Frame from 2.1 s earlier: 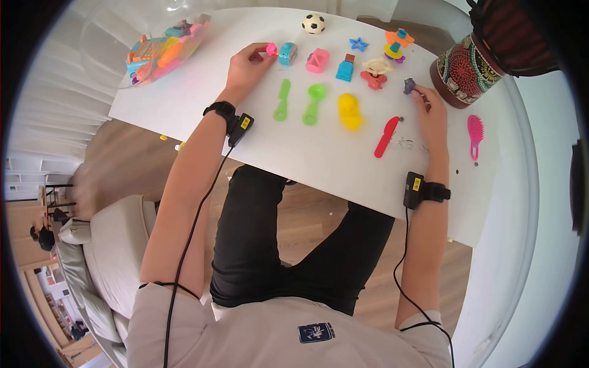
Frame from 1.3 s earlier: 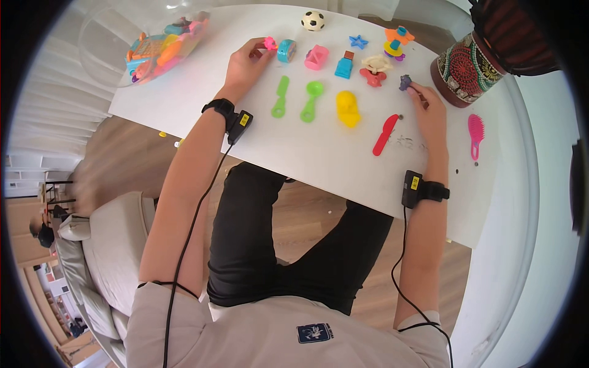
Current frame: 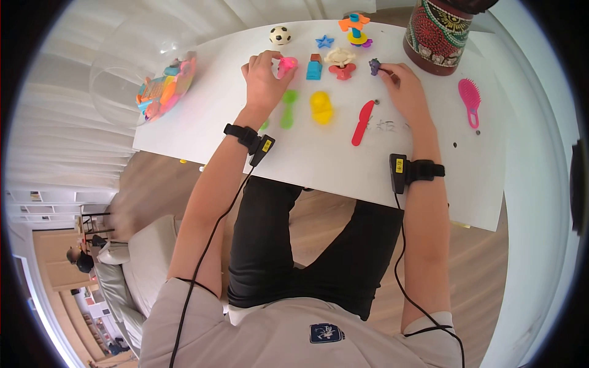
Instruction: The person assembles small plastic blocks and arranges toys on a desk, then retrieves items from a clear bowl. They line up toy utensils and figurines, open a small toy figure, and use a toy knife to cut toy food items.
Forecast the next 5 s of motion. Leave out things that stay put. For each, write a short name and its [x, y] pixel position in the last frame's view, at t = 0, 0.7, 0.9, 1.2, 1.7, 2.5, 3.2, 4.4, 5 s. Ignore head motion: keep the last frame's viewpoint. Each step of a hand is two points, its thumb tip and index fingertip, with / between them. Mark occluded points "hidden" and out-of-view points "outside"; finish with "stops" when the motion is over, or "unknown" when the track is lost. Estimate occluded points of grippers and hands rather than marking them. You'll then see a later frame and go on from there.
small pink figurine: [288, 63] [310, 64] [310, 63] [299, 64] [251, 71] [241, 72] [242, 72] [248, 69] [253, 66]
left hand: [293, 70]/[282, 57] [318, 71]/[306, 60] [318, 70]/[305, 59] [310, 73]/[297, 64] [261, 78]/[245, 64] [244, 80]/[238, 61] [247, 79]/[237, 64] [249, 77]/[246, 67] [254, 73]/[250, 63]

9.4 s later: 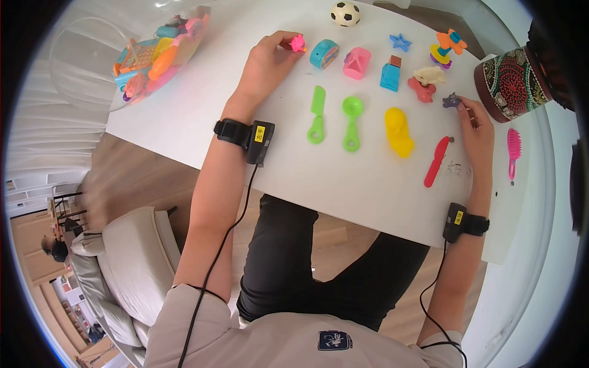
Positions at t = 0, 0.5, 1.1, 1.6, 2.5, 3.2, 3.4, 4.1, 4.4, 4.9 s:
small gray-purple figurine: [451, 100] [458, 97] [455, 99] [455, 99] [454, 97] [456, 101] [456, 101] [456, 101] [461, 88] [427, 74]
right hand: [459, 105]/[458, 100] [463, 106]/[462, 101] [462, 106]/[461, 97] [460, 106]/[460, 99] [458, 107]/[458, 98] [464, 118]/[469, 102] [460, 86]/[463, 62] [482, 125]/[490, 114] [454, 91]/[457, 82] [414, 65]/[429, 61]

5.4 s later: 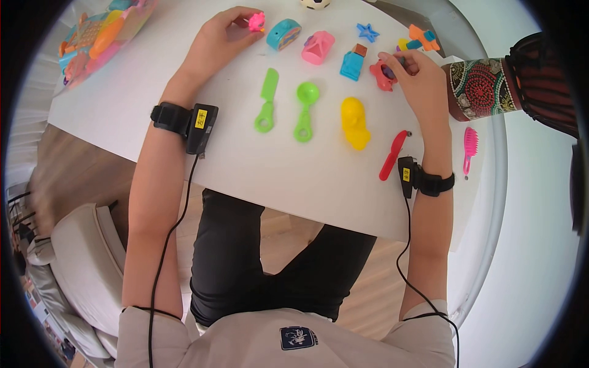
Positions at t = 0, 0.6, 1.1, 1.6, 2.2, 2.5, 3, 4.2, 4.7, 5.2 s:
small pink figurine: [257, 22] [256, 22] [256, 21] [255, 18] [257, 17] [257, 19] [256, 19] [265, 16] [260, 7] [262, 8]
left hand: [258, 34]/[259, 15] [256, 34]/[258, 15] [257, 31]/[258, 14] [255, 30]/[255, 10] [257, 29]/[257, 13] [255, 30]/[258, 14] [253, 30]/[256, 14] [262, 29]/[265, 12] [260, 21]/[257, 2] [260, 24]/[259, 4]
right hand: [382, 57]/[395, 61] [383, 82]/[408, 86] [386, 91]/[401, 93] [387, 57]/[395, 47] [386, 53]/[371, 32] [377, 62]/[362, 43] [372, 55]/[370, 45] [368, 44]/[369, 28] [302, 25]/[293, 14] [300, 21]/[294, 13]

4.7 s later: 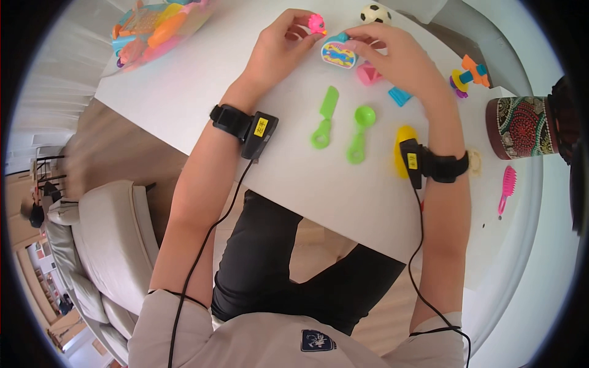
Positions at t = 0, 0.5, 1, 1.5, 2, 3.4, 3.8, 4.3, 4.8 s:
small pink figurine: [317, 24] [318, 25] [318, 25] [318, 26] [336, 29] [340, 47] [335, 44] [324, 30] [324, 36]
teal toy clock: [340, 52] [340, 49] [340, 50] [359, 36] [366, 30] stops
pink toy basket: [369, 73] [369, 73] [369, 73] [369, 73] [359, 66] [352, 55] [348, 56] stops
yellow toy duck: [403, 149] [403, 149] [403, 149] [406, 144] [406, 139] [411, 136] stops
left hand: [316, 37]/[314, 18] [317, 40]/[315, 20] [316, 40]/[318, 20] [318, 40]/[318, 21] [329, 42]/[332, 19] [331, 56]/[336, 43] [331, 52]/[338, 38] [322, 29]/[323, 17] [320, 38]/[322, 29]
right hand: [356, 47]/[348, 34] [355, 42]/[349, 33] [355, 42]/[348, 34] [371, 34]/[372, 25] [375, 62]/[371, 54] [356, 47]/[356, 45] [351, 58]/[349, 46] [352, 68]/[351, 47] [356, 69]/[351, 48]

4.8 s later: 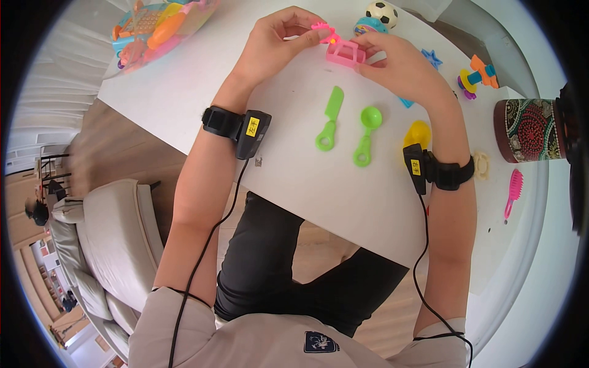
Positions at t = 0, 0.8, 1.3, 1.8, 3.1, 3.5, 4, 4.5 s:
small pink figurine: [325, 33] [330, 34] [330, 34] [334, 37] [323, 32] [311, 14] [318, 16] [355, 36]
blue toy bag: [406, 102] [406, 102] [406, 102] [406, 102] [406, 102] [406, 102] [402, 101] [374, 88]
small brown block: hidden hidden hidden hidden hidden [428, 80] [424, 93] [420, 92]
left hand: [321, 35]/[322, 26] [327, 43]/[333, 27] [326, 47]/[326, 26] [330, 50]/[334, 25] [327, 45]/[323, 27] [319, 23]/[313, 4] [320, 27]/[314, 2] [350, 55]/[356, 24]
right hand: [359, 67]/[353, 45] [358, 66]/[352, 48] [356, 66]/[352, 47] [357, 68]/[351, 47] [357, 69]/[352, 47] [435, 84]/[429, 61] [422, 105]/[416, 85] [423, 93]/[424, 68]

